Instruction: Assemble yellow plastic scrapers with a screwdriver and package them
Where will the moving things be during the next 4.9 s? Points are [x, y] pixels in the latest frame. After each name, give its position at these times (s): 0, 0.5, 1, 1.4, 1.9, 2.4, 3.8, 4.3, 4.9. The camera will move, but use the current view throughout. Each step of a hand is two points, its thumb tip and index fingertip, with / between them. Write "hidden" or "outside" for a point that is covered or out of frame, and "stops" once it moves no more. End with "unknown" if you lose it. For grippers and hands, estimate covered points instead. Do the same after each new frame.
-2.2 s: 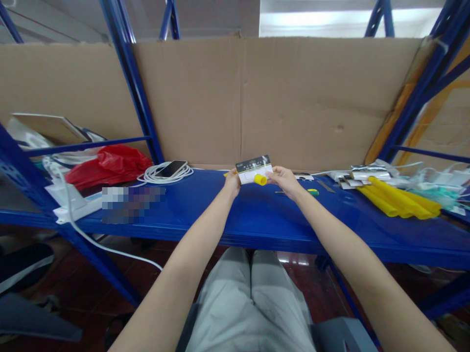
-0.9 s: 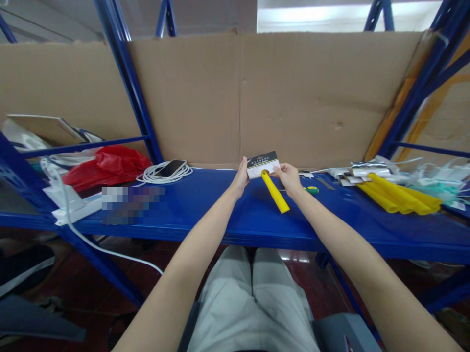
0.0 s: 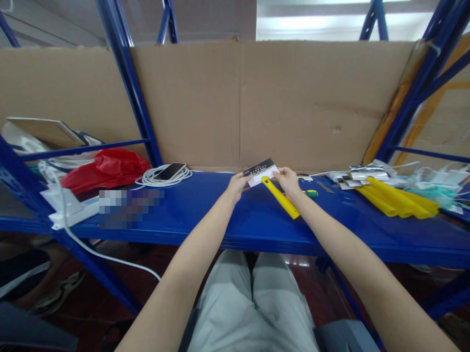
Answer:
yellow scraper with card sleeve: [269, 185] [266, 188] [267, 189] [269, 180] [323, 171] [339, 190] [334, 187] [339, 189] [339, 189]
left hand: [255, 175]/[252, 172] [248, 179]/[245, 171] [247, 177]/[244, 170] [246, 169]/[242, 167] [245, 177]/[242, 171] [247, 179]/[245, 173] [250, 179]/[248, 174] stops
right hand: [270, 170]/[275, 172] [268, 176]/[271, 172] [264, 189]/[256, 184] [268, 182]/[259, 176] [321, 172]/[320, 164] [335, 191]/[331, 187] [324, 191]/[320, 193] [319, 192]/[316, 192] [317, 195]/[315, 193]

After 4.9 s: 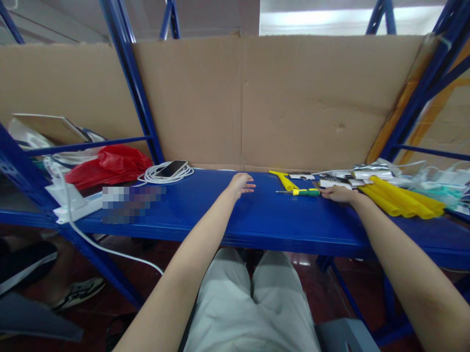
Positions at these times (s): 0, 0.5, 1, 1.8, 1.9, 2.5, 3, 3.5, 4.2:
yellow scraper handle: [286, 181] [286, 181] [286, 181] [286, 181] [286, 181] [286, 181] [285, 177] [282, 177] [251, 182]
metal scraper blade: [318, 187] [317, 187] [316, 186] [315, 186] [316, 186] [315, 186] [315, 184] [316, 185] [316, 176]
left hand: [251, 178]/[251, 173] [251, 178]/[250, 173] [251, 178]/[251, 174] [264, 186]/[270, 183] [269, 190]/[275, 188] [297, 187]/[300, 179] [292, 184]/[291, 186] [282, 184]/[281, 184] [243, 185]/[239, 185]
right hand: [319, 194]/[317, 192] [320, 195]/[316, 194] [321, 191]/[319, 195] [314, 191]/[321, 196] [315, 191]/[321, 196] [317, 192]/[322, 195] [320, 191]/[322, 192] [320, 190]/[323, 191] [320, 183]/[325, 184]

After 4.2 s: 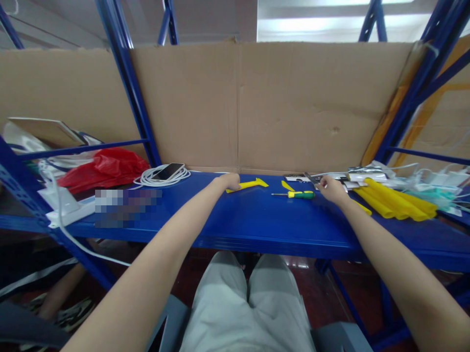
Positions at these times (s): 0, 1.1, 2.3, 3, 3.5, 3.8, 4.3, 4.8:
yellow scraper handle: [247, 185] [230, 193] [236, 194] stops
metal scraper blade: [311, 179] [311, 176] [260, 182] [265, 183] stops
left hand: [239, 188]/[236, 188] [251, 191]/[247, 186] [254, 190]/[256, 182] [257, 189]/[260, 181] [257, 187]/[262, 179] stops
right hand: [316, 185]/[321, 186] [319, 178]/[315, 176] [266, 187]/[261, 182] [267, 187]/[269, 187] stops

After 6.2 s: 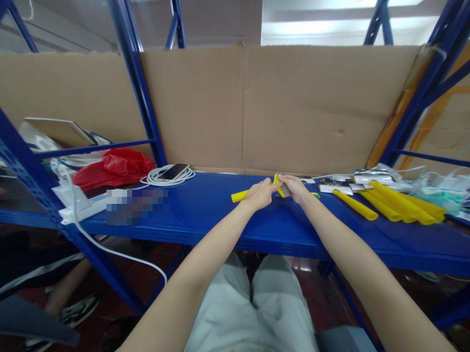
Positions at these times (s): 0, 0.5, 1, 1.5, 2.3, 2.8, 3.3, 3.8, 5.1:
metal scraper blade: [282, 184] [270, 177] [271, 181] [275, 185] stops
yellow blade clamp plate: hidden hidden hidden [292, 188] [290, 187] [290, 185] [290, 181] [296, 180] [282, 181]
left hand: [271, 191]/[282, 184] [264, 185]/[271, 178] [265, 187]/[271, 179] [266, 188]/[271, 182] [269, 193]/[274, 189] stops
right hand: [276, 175]/[279, 180] [272, 181]/[272, 182] [274, 181]/[274, 184] [305, 187]/[305, 189] [289, 192]/[295, 188] [295, 189]/[295, 186] [298, 181]/[296, 181] [300, 173]/[295, 174] [281, 179]/[277, 179]

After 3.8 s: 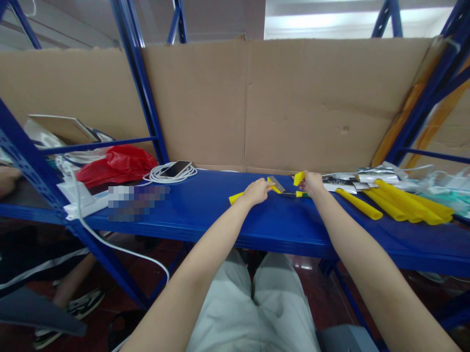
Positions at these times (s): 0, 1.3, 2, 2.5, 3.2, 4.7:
yellow blade clamp plate: [298, 178] [285, 179] [279, 184] [276, 186] stops
right hand: [303, 171]/[298, 172] [283, 177]/[279, 177] [277, 180]/[278, 183] [275, 182]/[274, 182] [273, 181]/[270, 180] [273, 183]/[272, 179]

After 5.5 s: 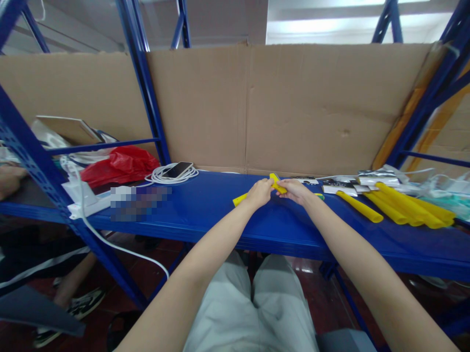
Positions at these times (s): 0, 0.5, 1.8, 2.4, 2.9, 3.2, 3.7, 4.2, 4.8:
right hand: [277, 183]/[276, 183] [277, 181]/[274, 182] [275, 183]/[272, 186] [273, 184]/[270, 188] [277, 185]/[278, 188] [307, 179]/[303, 177] [308, 187]/[308, 185] [305, 187]/[307, 186] [306, 188]/[299, 190]

